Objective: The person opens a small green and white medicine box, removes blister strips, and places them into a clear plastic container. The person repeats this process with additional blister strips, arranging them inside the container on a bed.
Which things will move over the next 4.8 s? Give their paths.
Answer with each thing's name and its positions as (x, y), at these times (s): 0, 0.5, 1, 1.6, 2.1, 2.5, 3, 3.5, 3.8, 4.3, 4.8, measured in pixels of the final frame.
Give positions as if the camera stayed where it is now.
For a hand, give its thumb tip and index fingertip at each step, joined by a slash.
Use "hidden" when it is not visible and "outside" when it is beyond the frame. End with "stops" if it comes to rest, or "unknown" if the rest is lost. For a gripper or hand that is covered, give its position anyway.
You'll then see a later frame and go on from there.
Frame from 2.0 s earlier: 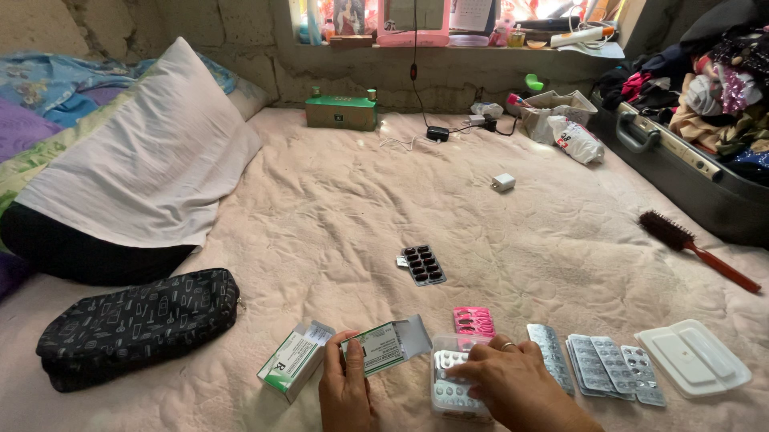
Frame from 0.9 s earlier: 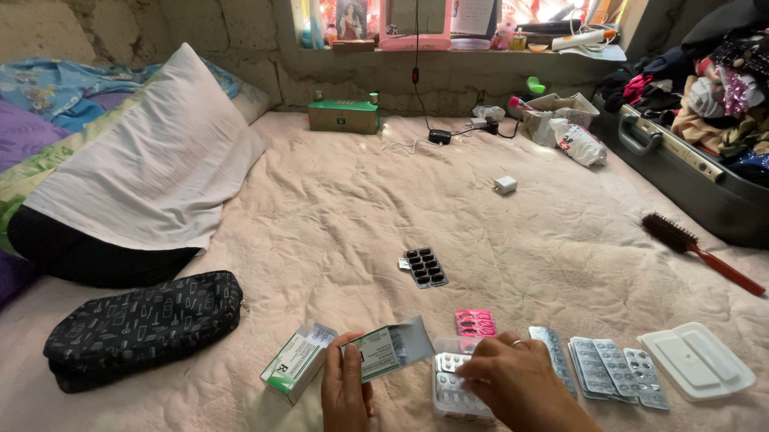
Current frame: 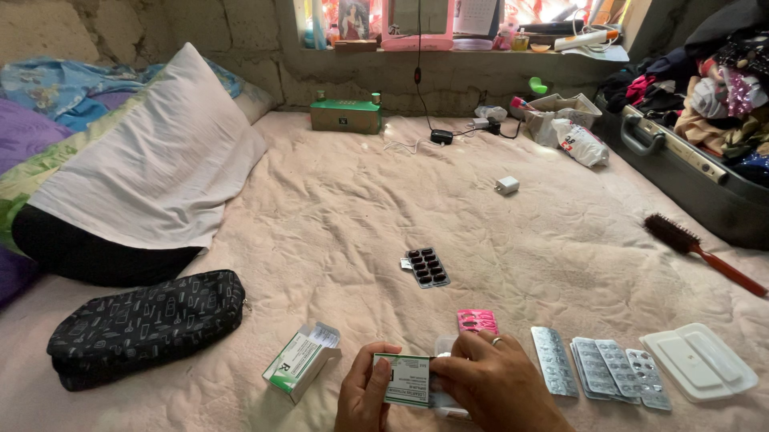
green and white medicine box: (404, 378) (403, 377) (403, 376) (384, 348) (385, 352) (386, 353) (387, 355) (387, 354) (386, 354) (392, 357) (398, 372)
left hand: (383, 360)/(397, 353) (384, 360)/(397, 353) (385, 358)/(400, 356) (350, 344)/(365, 339) (353, 346)/(367, 341) (354, 346)/(367, 340) (356, 346)/(370, 342) (356, 347)/(370, 341) (357, 346)/(370, 341) (360, 349)/(376, 340) (376, 359)/(388, 343)
right hand: (435, 388)/(433, 366) (437, 386)/(432, 367) (432, 386)/(435, 367) (481, 366)/(497, 369) (480, 366)/(500, 357) (469, 377)/(465, 374) (464, 387)/(468, 371) (465, 386)/(465, 363) (466, 392)/(466, 364) (463, 366)/(464, 345) (447, 408)/(436, 385)

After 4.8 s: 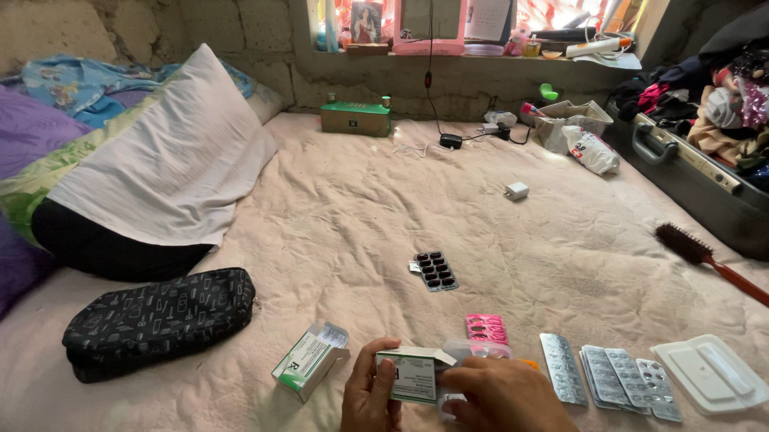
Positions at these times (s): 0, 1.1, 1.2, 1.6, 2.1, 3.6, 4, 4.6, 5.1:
green and white medicine box: (408, 373) (415, 386) (415, 385) (416, 385) (391, 351) (400, 357) (400, 356) (403, 364) (403, 375)
silver blister strip: hidden hidden hidden hidden (483, 363) (467, 376) (466, 366) hidden hidden
left hand: (387, 360)/(398, 345) (396, 361)/(411, 358) (396, 361)/(412, 358) (400, 363)/(411, 353) (361, 346)/(373, 337) (370, 348)/(383, 339) (369, 346)/(383, 340) (372, 352)/(389, 340) (381, 357)/(398, 348)
right hand: (457, 412)/(447, 388) (448, 409)/(438, 381) (445, 405)/(435, 379) (441, 404)/(439, 378) (499, 360)/(513, 367) (477, 394)/(469, 385) (473, 394)/(466, 373) (459, 381)/(457, 369) (440, 391)/(435, 382)

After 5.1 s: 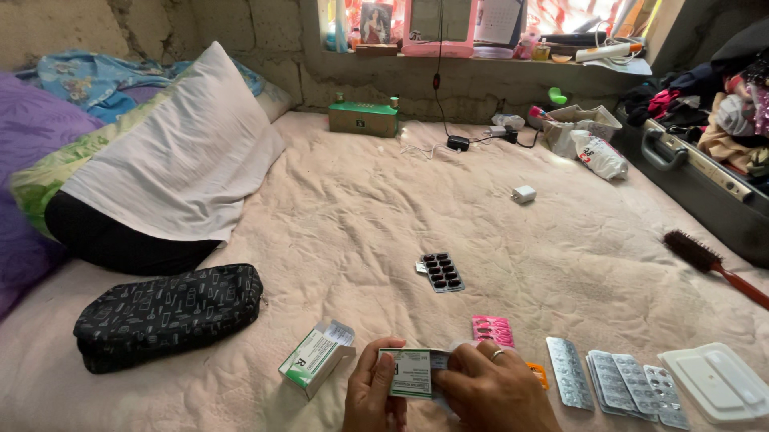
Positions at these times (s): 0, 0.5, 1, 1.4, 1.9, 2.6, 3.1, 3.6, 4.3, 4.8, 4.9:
green and white medicine box: (408, 372) (409, 367) (410, 383) (412, 380) (400, 363) (400, 366) (395, 363) (401, 367) (399, 366) (402, 347) (404, 361)
silver blister strip: hidden hidden hidden hidden (456, 358) (484, 375) (485, 355) (475, 368) stops
left hand: (387, 354)/(404, 346) (383, 352)/(399, 339) (385, 353)/(408, 343) (388, 354)/(411, 346) (368, 346)/(389, 327) (361, 344)/(389, 324) (355, 343)/(384, 324) (360, 344)/(387, 325) (358, 345)/(385, 326) (379, 352)/(377, 338) (379, 361)/(369, 344)
right hand: (446, 389)/(440, 380) (447, 391)/(448, 380) (435, 421)/(434, 396) (442, 398)/(439, 389) (481, 372)/(481, 357) (504, 373)/(502, 355) (508, 354)/(510, 345) (487, 378)/(489, 362) (481, 379)/(478, 365) (553, 394)/(553, 377) (557, 401)/(555, 387)

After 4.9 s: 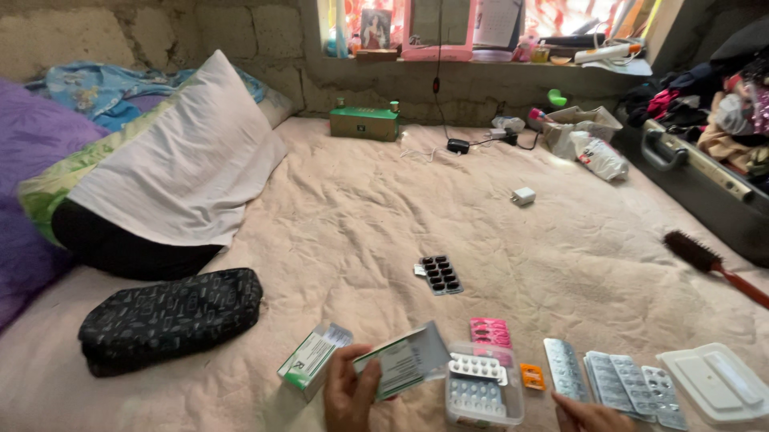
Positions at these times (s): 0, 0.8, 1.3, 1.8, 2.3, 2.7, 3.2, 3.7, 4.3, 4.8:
green and white medicine box: (400, 362) (327, 356) (298, 312) (317, 314) (328, 334) stops
silver blister strip: (634, 384) (634, 384) (634, 384) (627, 376) (615, 366) (609, 359) (615, 345) (473, 387) stops
left hand: (374, 362)/(364, 345) (345, 378)/(310, 337) (322, 329)/(284, 300) (367, 340)/(313, 306) (421, 369)/(402, 344) (424, 377)/(412, 356) (424, 378)/(416, 358) stops
right hand: (554, 401)/(553, 387) (564, 423)/(563, 412) (616, 403)/(640, 385) (595, 420)/(606, 374) (605, 394)/(614, 374) (613, 376)/(623, 348) (610, 355)/(625, 325) (481, 401)/(462, 367) (483, 394)/(462, 376) (482, 406)/(458, 395)

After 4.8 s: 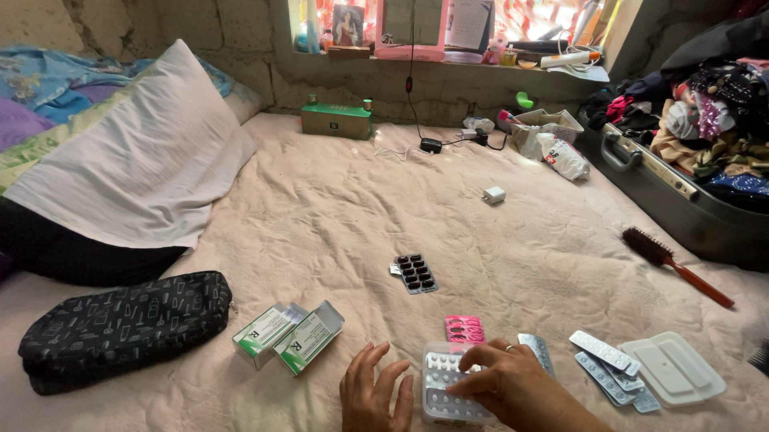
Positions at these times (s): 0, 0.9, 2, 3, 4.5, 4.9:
silver blister strip: (604, 352) (616, 350) (552, 345) (468, 376) (462, 376) (455, 361)
left hand: (409, 380)/(403, 362) (441, 405)/(438, 379) (446, 408)/(440, 376) (453, 413)/(443, 384) stops
right hand: (468, 403)/(444, 394) (627, 363)/(629, 352) (574, 349)/(566, 346) (476, 378)/(468, 363) (482, 376)/(473, 356) (482, 381)/(464, 357)

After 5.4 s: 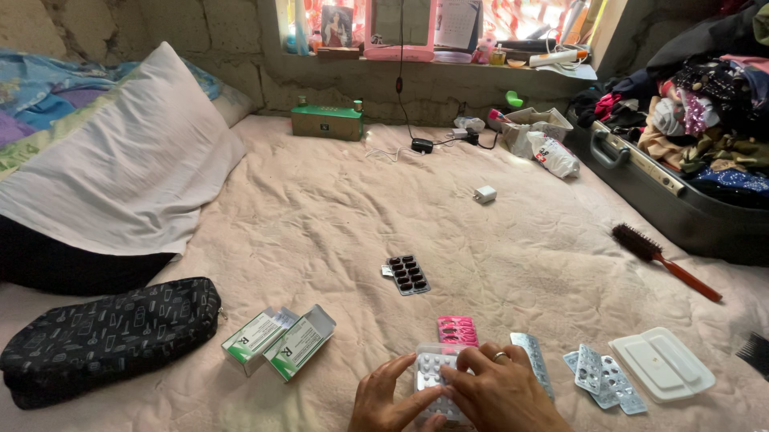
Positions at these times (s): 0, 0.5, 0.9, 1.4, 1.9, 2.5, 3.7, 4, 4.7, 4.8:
silver blister strip: (589, 367) (589, 367) (589, 367) (594, 349) (609, 349) stops
silver blister strip: (609, 376) (609, 376) (609, 376) (609, 376) (600, 376) (556, 349) (452, 385) stops
left hand: (441, 418)/(438, 391) (445, 419)/(436, 391) (442, 417)/(435, 383) (442, 416)/(435, 382) (443, 417)/(436, 383) (446, 422)/(439, 395) (453, 423)/(428, 412) (449, 419)/(424, 410) (443, 418)/(420, 407) (441, 417)/(418, 406)
right hand: (446, 398)/(441, 369) (481, 391)/(474, 364) (629, 381)/(635, 372) (595, 373)/(599, 361) (598, 387)/(614, 378) (563, 360)/(559, 343) (471, 397)/(462, 383) (467, 397)/(463, 382) (591, 396)/(604, 376) (592, 398)/(603, 377)

